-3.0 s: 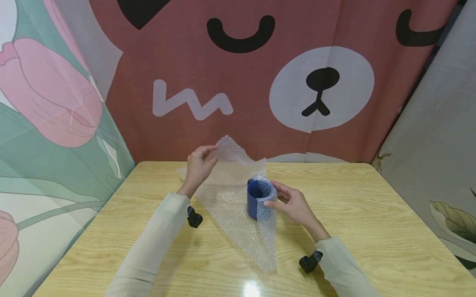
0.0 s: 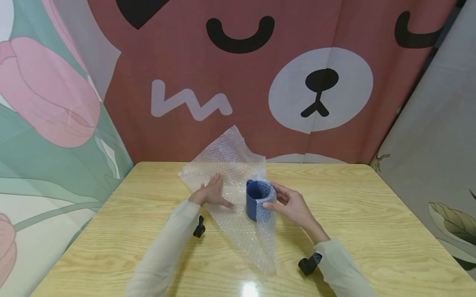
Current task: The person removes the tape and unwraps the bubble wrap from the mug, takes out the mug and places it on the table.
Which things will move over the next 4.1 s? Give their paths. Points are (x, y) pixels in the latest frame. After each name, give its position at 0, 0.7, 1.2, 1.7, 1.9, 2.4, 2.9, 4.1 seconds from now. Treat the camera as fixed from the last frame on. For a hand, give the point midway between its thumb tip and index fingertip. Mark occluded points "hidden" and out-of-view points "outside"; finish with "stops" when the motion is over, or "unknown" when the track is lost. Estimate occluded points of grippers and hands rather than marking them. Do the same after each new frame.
left hand: (230, 190) (228, 195) (230, 183) (243, 182) (246, 184) (250, 186) stops
right hand: (270, 193) (270, 194) (269, 193) (267, 191) (265, 193) (260, 201) stops

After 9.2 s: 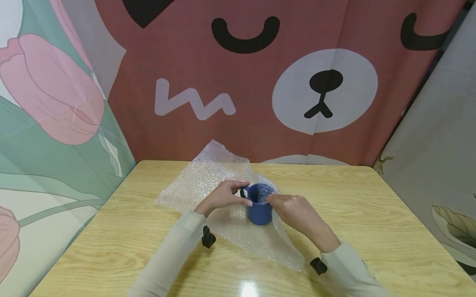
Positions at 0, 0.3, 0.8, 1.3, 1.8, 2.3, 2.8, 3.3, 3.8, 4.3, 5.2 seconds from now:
right hand: (272, 203) (272, 204) (270, 201) (273, 201) (276, 198) (279, 196) (281, 194) (281, 196) (284, 196) (285, 194) (292, 186)

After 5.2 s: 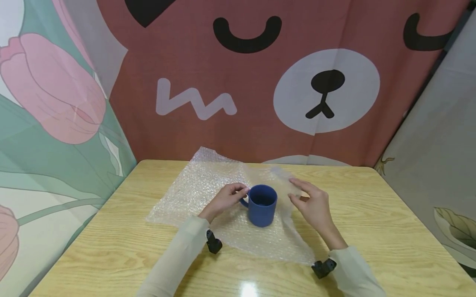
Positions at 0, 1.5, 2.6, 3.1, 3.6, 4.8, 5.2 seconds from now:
right hand: (292, 188) (301, 187) (304, 192) (303, 194) (301, 197) (305, 196) (307, 189)

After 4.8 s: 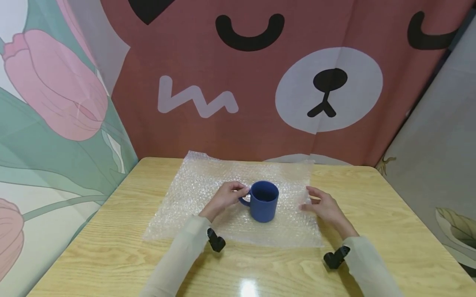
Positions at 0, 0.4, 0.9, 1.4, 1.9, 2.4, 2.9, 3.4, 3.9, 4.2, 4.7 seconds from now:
left hand: (251, 191) (247, 186) (244, 177) (248, 184) (252, 190) (252, 194) (251, 194) (250, 193) (249, 194) (249, 193) (246, 189)
right hand: (306, 195) (308, 188) (299, 185) (288, 209) (288, 219) (287, 225) unknown

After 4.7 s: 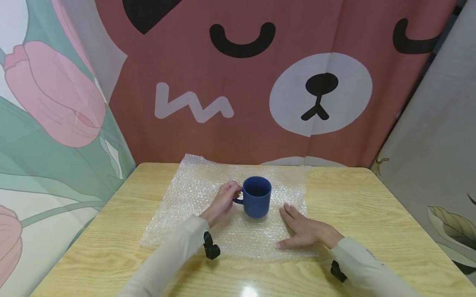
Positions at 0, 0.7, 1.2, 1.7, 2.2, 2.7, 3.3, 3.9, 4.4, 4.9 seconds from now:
blue mug: (257, 197) (251, 194) (248, 192) (236, 185) (225, 182) (215, 179) (199, 175) (185, 177) (174, 179) (169, 181)
clear bubble wrap sheet: (238, 210) (239, 211) (241, 213) (251, 207) (257, 207) stops
left hand: (242, 191) (235, 189) (231, 187) (219, 182) (208, 179) (196, 177) (181, 175) (166, 177) (156, 180) (153, 182)

